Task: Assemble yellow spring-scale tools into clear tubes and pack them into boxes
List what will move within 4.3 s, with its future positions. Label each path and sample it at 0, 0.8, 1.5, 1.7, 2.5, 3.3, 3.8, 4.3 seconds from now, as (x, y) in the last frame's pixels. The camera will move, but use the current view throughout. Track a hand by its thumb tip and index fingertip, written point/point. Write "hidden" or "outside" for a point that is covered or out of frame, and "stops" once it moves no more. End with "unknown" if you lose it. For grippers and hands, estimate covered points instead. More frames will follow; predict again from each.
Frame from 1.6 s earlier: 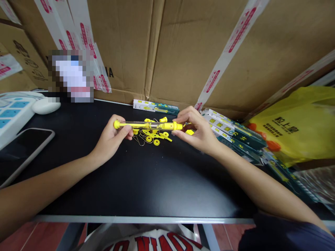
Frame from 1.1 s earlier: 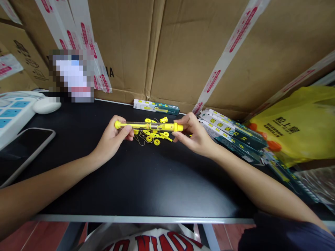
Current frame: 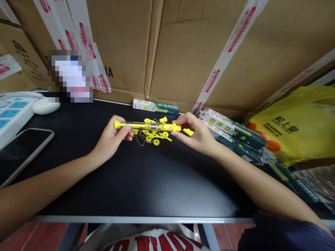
left hand: (133, 125)/(126, 125) (133, 125)/(126, 125) (133, 125)/(126, 126) (133, 125)/(126, 127) (133, 124)/(127, 125) (134, 126)/(128, 127) (136, 127)/(131, 130) (136, 127)/(132, 131)

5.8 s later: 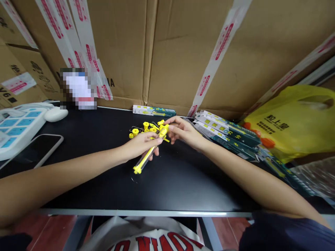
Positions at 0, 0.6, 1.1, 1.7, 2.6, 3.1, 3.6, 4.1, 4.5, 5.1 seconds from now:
yellow spring scale in clear tube: (151, 149) (167, 121) (166, 130) (142, 115) (139, 107) (140, 106) (144, 119) (149, 135) (153, 143) (147, 132)
left hand: (165, 140)/(162, 144) (173, 120)/(168, 98) (173, 131)/(170, 109) (148, 89)/(152, 91) (151, 81)/(155, 81) (156, 81)/(157, 87) (163, 96)/(160, 103) (164, 119)/(161, 122) (173, 137)/(168, 130) (167, 127)/(159, 121)
right hand: (168, 127)/(166, 125) (201, 127)/(200, 128) (197, 131)/(196, 134) (153, 146)/(153, 144) (144, 132)/(143, 133) unknown

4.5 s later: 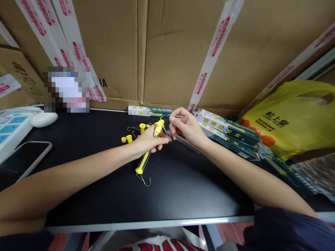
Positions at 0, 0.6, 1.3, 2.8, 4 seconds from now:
yellow spring scale in clear tube: (150, 147) (143, 135) (144, 138) (149, 149) (149, 147)
left hand: (171, 139)/(166, 132) (164, 129)/(155, 123) (159, 126)/(158, 127) (165, 132)/(164, 135) (162, 125)/(161, 131)
right hand: (169, 117)/(173, 118) (167, 121)/(171, 123) (169, 121)/(170, 122) (167, 129)/(167, 131) (163, 128)/(167, 132)

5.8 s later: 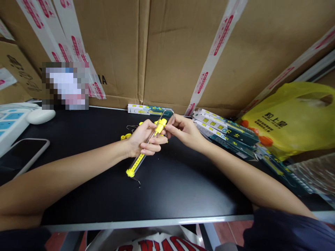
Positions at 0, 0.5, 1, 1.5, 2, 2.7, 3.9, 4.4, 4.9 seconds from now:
yellow spring scale in clear tube: (147, 147) (147, 147) (155, 141) (156, 137) (172, 125) (183, 123) (190, 117) (191, 116) (182, 120)
metal wire loop handle: (167, 116) (167, 117) (169, 130) hidden hidden (190, 115) (196, 111) (197, 110) (188, 116)
left hand: (159, 127)/(161, 133) (159, 128)/(161, 135) (166, 126)/(165, 128) (169, 125)/(162, 127) (172, 133)/(175, 133) (180, 157)/(181, 147) (177, 158)/(178, 150) (179, 159)/(179, 149) (179, 147)/(175, 147)
right hand: (165, 127)/(169, 131) (163, 129)/(169, 132) (172, 127)/(175, 125) (169, 128)/(168, 126) (183, 106)/(178, 111) (192, 97)/(183, 103) (200, 89)/(189, 98) (205, 85)/(192, 95) (191, 98)/(183, 106)

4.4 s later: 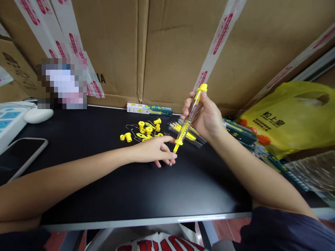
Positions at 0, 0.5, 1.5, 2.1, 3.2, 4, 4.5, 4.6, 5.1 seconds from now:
yellow spring scale in clear tube: (191, 116) (181, 120) (162, 121) (155, 108) (162, 115) (157, 114) (159, 117) (156, 115) (153, 116)
metal wire loop handle: (197, 109) (188, 115) (174, 115) (161, 101) (173, 114) (164, 111) (170, 114) (165, 111) (161, 109)
long white and teal product box: (227, 130) (227, 130) (223, 126) (194, 132) (194, 133) (192, 138) (191, 141) (191, 141) (191, 134)
left hand: (179, 158)/(179, 148) (178, 146)/(175, 146) (168, 125)/(164, 123) (164, 118)/(159, 118) (167, 120)/(167, 118) (170, 121)/(167, 112) (168, 123)/(169, 114) (169, 122)/(166, 110) (166, 114)/(163, 116)
right hand: (205, 84)/(192, 95) (191, 97)/(183, 105) (206, 122)/(209, 115) (188, 135)/(183, 128) (170, 136)/(167, 125) (171, 125)/(168, 110) (168, 131)/(171, 113) (167, 130)/(173, 115) (175, 127)/(182, 118)

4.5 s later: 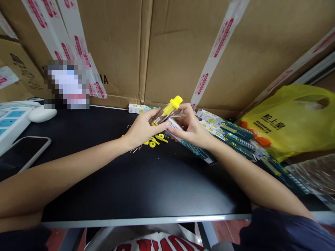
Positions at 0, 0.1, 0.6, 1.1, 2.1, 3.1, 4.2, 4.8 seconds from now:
yellow spring scale in clear tube: (160, 117) (158, 116) (154, 116) (156, 130) (164, 143) (174, 136) (174, 129) (172, 142)
metal wire loop handle: (171, 114) (166, 112) (163, 110) (168, 131) hidden hidden hidden hidden
long white and teal product box: (192, 142) (191, 141) (192, 135) (200, 133) (198, 153) (203, 149) (206, 147) (196, 153)
left hand: (169, 124)/(170, 115) (170, 123)/(167, 111) (167, 115)/(164, 117) (167, 133)/(163, 134) (165, 148)/(164, 142) (168, 133)/(167, 135) (156, 128)/(160, 117) (171, 143)/(168, 141)
right hand: (169, 132)/(172, 114) (168, 130)/(174, 116) (175, 128)/(182, 119) (183, 136)/(185, 129) (181, 145)/(179, 142) (189, 139)/(184, 135) (189, 131)/(175, 127) (179, 142)/(171, 137)

